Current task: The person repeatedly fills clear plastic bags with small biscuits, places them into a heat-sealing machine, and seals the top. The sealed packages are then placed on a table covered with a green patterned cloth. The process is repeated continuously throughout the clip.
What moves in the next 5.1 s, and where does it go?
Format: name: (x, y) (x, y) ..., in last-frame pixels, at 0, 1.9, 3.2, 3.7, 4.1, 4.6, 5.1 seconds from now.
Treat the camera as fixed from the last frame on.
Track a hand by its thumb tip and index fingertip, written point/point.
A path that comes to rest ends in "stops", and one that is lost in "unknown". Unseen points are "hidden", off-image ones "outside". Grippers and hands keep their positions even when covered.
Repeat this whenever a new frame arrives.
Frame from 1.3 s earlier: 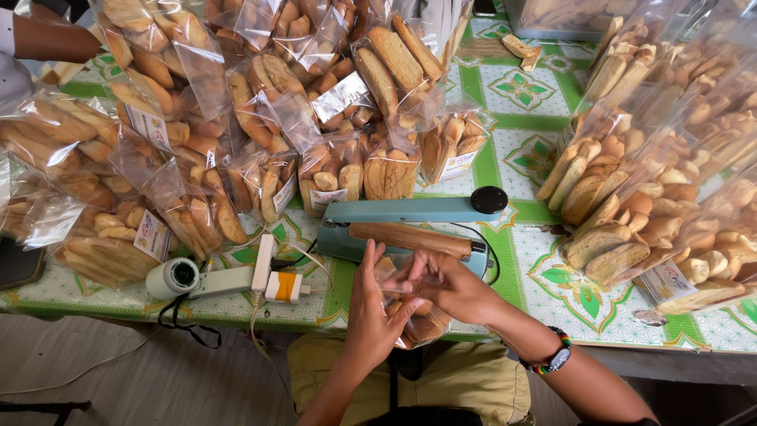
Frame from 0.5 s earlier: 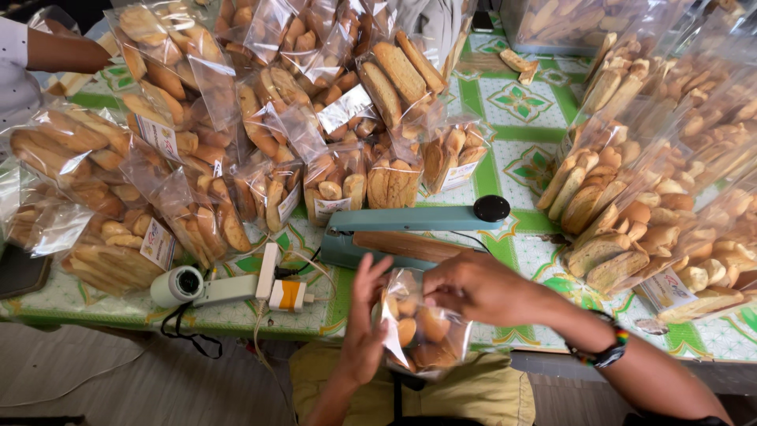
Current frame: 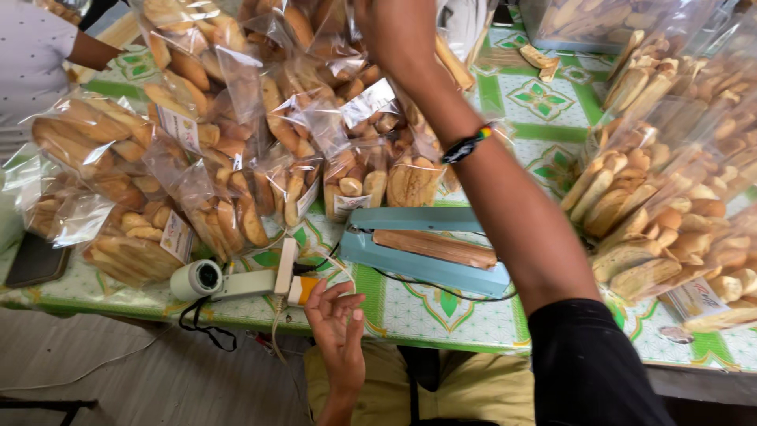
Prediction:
clear bag of biscuits: (613, 189) hidden (435, 293) (438, 307) (436, 312) (434, 317) (432, 306)
left hand: (355, 311)/(327, 282) (452, 349)/(422, 250) (383, 277)/(400, 244) (402, 267)/(407, 264) (400, 291)/(398, 296) (419, 331)/(406, 319) (406, 289)/(418, 295)

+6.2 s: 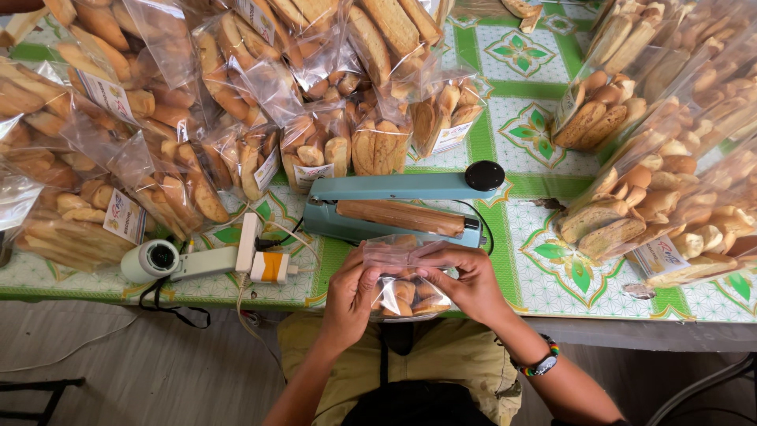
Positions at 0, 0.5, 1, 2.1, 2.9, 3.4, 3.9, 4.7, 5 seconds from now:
clear bag of biscuits: (406, 284) (407, 283) (407, 286) (424, 322) (424, 261) (420, 259) (409, 257) stops
left hand: (378, 265)/(396, 269) (383, 264)/(393, 272) (390, 273)/(357, 264) (378, 306)/(415, 291) (379, 242)/(417, 245) (373, 243)/(412, 245) (363, 238)/(401, 242) stops
right hand: (419, 273)/(416, 266) (419, 272)/(449, 262) (420, 274)/(452, 253) (430, 249)/(427, 244) (441, 218)/(443, 210) (466, 137)/(460, 142) (413, 189)/(412, 188) (413, 193)/(409, 190) (420, 203)/(407, 194)

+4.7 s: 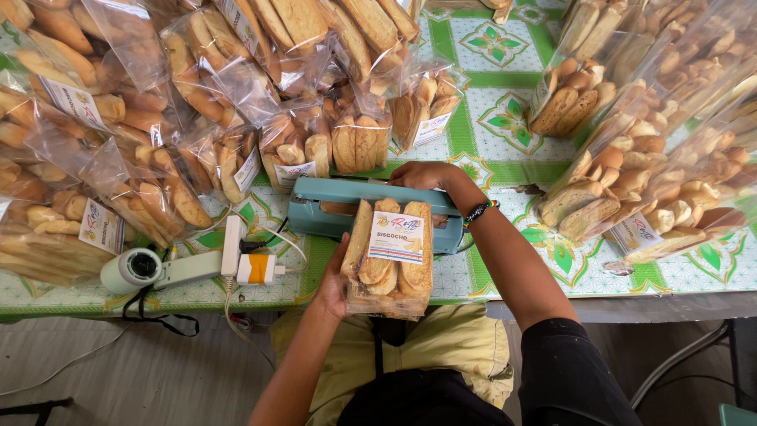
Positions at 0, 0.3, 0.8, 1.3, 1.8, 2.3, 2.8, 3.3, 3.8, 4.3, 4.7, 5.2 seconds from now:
clear bag of biscuits: (390, 256) (391, 255) (391, 254) (391, 255) (390, 257) (390, 258) (395, 298) (381, 280) (381, 284) (383, 284) (384, 288) outside
left hand: (344, 236)/(380, 237) (344, 237)/(380, 237) (345, 235)/(383, 237) (345, 236)/(381, 236) (344, 239)/(381, 239) (343, 243)/(379, 245) (353, 300)/(372, 258) (367, 266)/(367, 259) (356, 264)/(363, 262) (364, 282)/(363, 272) (342, 274)/(353, 270) (251, 278)/(232, 238)
right hand: (394, 189)/(391, 187) (402, 199)/(389, 190) (400, 194)/(391, 190) (401, 197)/(389, 192) (398, 198)/(392, 191) (390, 162)/(387, 155) (402, 241)/(396, 232) (383, 270)/(377, 260) (411, 278)/(413, 268) (403, 335)/(423, 237) (396, 341)/(423, 261) (436, 0)/outside

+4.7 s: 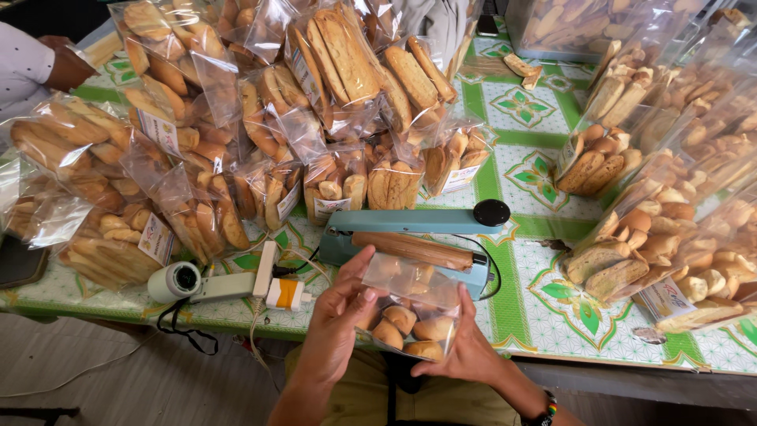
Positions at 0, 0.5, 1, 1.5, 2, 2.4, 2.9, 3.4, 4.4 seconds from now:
clear bag of biscuits: (410, 310) (456, 29) outside outside (385, 23) stops
clear bag of biscuits: (597, 157) (597, 157) (597, 157) (597, 157) (597, 157) (604, 144) (536, 206) (426, 305) (414, 291)
left hand: (373, 293)/(384, 291) (297, 286)/(283, 250) (316, 300)/(310, 287) (363, 265)/(353, 244) (361, 270)/(352, 253) (358, 290)/(351, 274) (408, 290)/(409, 259) (419, 347)/(386, 258) (399, 286)/(401, 283)
right hand: (415, 370)/(446, 291) (473, 66)/(525, 34) outside (392, 11)/outside (516, 29)/(539, 3) (615, 117)/(626, 113) unknown

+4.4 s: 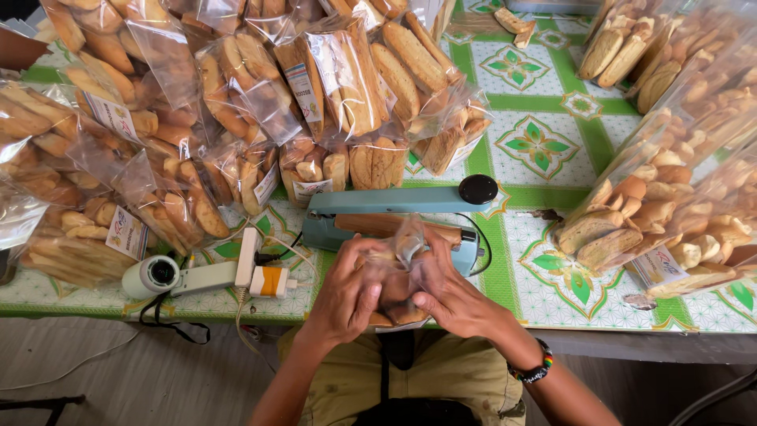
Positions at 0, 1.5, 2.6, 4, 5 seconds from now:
clear bag of biscuits: (397, 282) (389, 294) (384, 292) (414, 271) (405, 269)
left hand: (379, 280)/(383, 274) (377, 282)/(379, 275) (377, 285)/(358, 275) (372, 258)/(410, 260) (367, 264)/(397, 260)
right hand: (417, 295)/(417, 273) (401, 279)/(395, 270) (399, 295)/(392, 280) (442, 232)/(438, 219) (418, 195)/(426, 193)

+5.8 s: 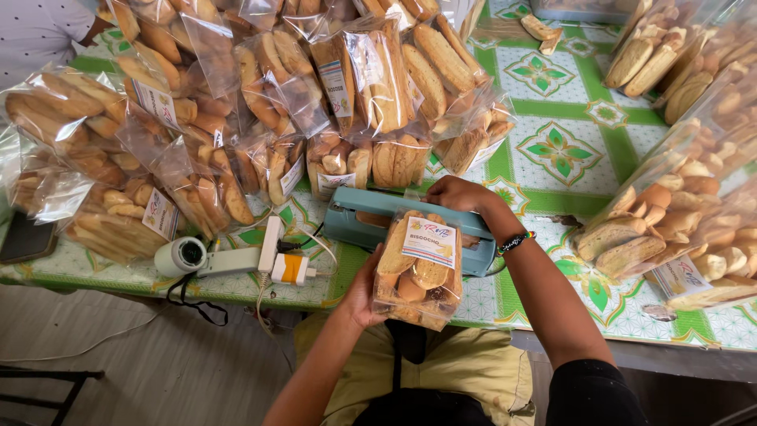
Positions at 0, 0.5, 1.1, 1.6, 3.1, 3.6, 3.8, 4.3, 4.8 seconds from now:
clear bag of biscuits: (419, 267) (418, 268) (420, 267) (420, 268) (415, 288) (406, 292) (409, 291) (426, 298) (422, 298)
left hand: (379, 246)/(416, 251) (379, 238)/(413, 247) (402, 230)/(421, 244) (401, 231)/(419, 242) (405, 311)/(373, 229) (386, 273)/(386, 269) (386, 272)/(388, 268) (437, 296)/(389, 233) (434, 299)/(384, 235)
right hand: (425, 201)/(432, 208) (421, 201)/(427, 199) (420, 201)/(427, 195) (420, 201)/(426, 199) (423, 244)/(417, 237) (418, 276)/(414, 264) (437, 279)/(433, 268) (429, 269)/(432, 259) (424, 282)/(425, 283)

